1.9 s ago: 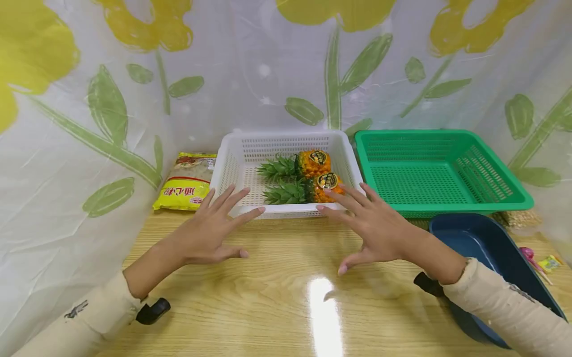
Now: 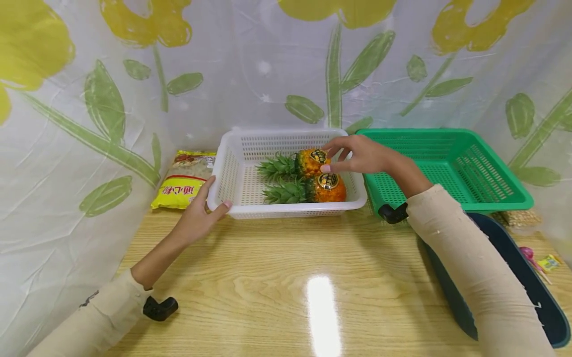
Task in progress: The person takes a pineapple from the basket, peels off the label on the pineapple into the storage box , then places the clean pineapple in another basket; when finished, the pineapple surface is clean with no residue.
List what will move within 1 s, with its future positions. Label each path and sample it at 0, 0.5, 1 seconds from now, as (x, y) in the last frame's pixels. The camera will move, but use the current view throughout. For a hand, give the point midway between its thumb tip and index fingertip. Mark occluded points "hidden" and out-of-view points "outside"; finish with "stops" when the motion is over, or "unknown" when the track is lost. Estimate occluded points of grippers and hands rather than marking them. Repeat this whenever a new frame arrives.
right hand: (316, 160) (311, 152) (305, 148)

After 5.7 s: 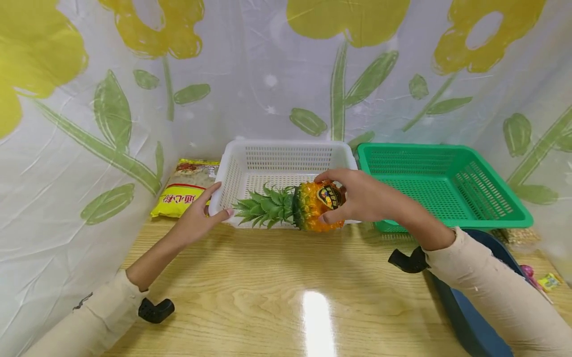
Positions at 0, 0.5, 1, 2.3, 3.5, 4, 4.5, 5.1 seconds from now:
small pineapple with green crown: (307, 206) (306, 240) (303, 265) (302, 275) stops
round black and gold label: (328, 196) (329, 229) (326, 256) (321, 266) stops
left hand: (221, 194) (222, 194) (221, 194) (217, 193) (278, 249) (282, 269) stops
right hand: (310, 199) (309, 230) (307, 254) (305, 266) (303, 266) (303, 266) (303, 262) (307, 258)

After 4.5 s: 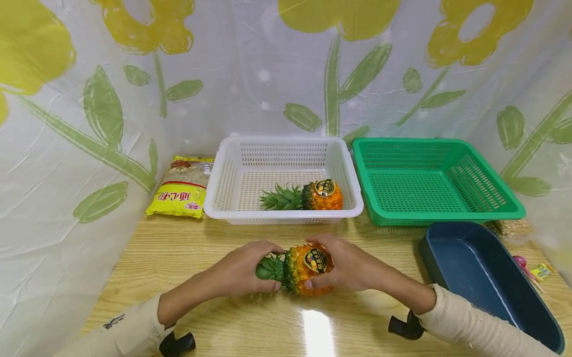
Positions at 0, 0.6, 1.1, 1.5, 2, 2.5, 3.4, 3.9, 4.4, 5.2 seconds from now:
round black and gold label: (316, 261) (315, 262) (315, 262) (315, 262) (314, 265) (313, 267) (336, 256) (360, 252) (389, 253) (442, 247)
right hand: (299, 257) (303, 253) (306, 258) (305, 257) (309, 256) (309, 258) (331, 250) (352, 245) (378, 241) (432, 233)

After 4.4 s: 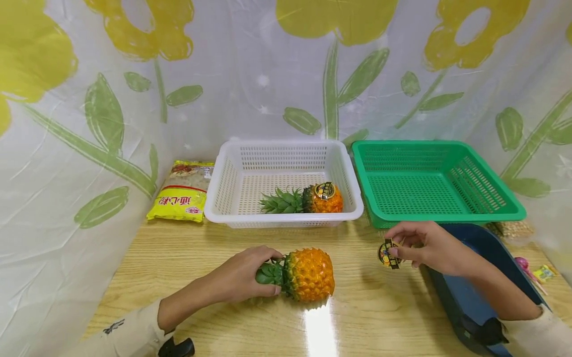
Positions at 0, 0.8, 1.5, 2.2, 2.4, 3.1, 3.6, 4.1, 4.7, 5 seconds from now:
round black and gold label: (390, 255) (442, 248) (447, 253) (443, 257) stops
right hand: (379, 243) (433, 235) (436, 240) (429, 245) (429, 244) (437, 235) (427, 233) (370, 250) (320, 255) (304, 260)

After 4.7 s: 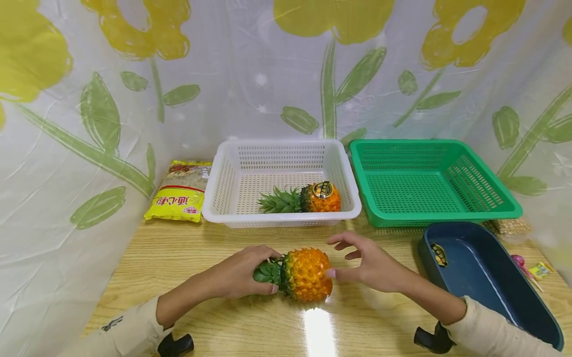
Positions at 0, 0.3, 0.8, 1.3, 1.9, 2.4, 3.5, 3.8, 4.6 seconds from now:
small pineapple with green crown: (296, 275) (296, 275) (295, 274) (296, 273) (305, 270) (331, 257) (385, 203) (394, 192) (408, 171)
left hand: (274, 271) (274, 271) (274, 272) (274, 271) (275, 263) (263, 240) (255, 217) (254, 216) (253, 221)
right hand: (318, 254) (302, 259) (288, 270) (290, 270) (299, 265) (324, 252) (381, 195) (390, 184) (404, 162)

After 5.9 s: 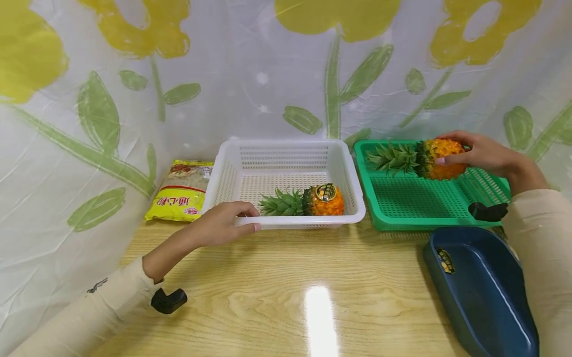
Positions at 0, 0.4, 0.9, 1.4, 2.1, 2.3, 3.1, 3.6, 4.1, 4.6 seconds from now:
small pineapple with green crown: (430, 160) (433, 164) (420, 172) (421, 178) (423, 183) (424, 182) stops
left hand: (255, 224) (255, 224) (255, 224) (255, 225) (255, 225) (255, 225) (255, 226) (255, 226) (253, 221) (240, 205)
right hand: (428, 149) (431, 155) (414, 163) (416, 169) (419, 176) (421, 176) (423, 164) (408, 157) (378, 165) (347, 175)

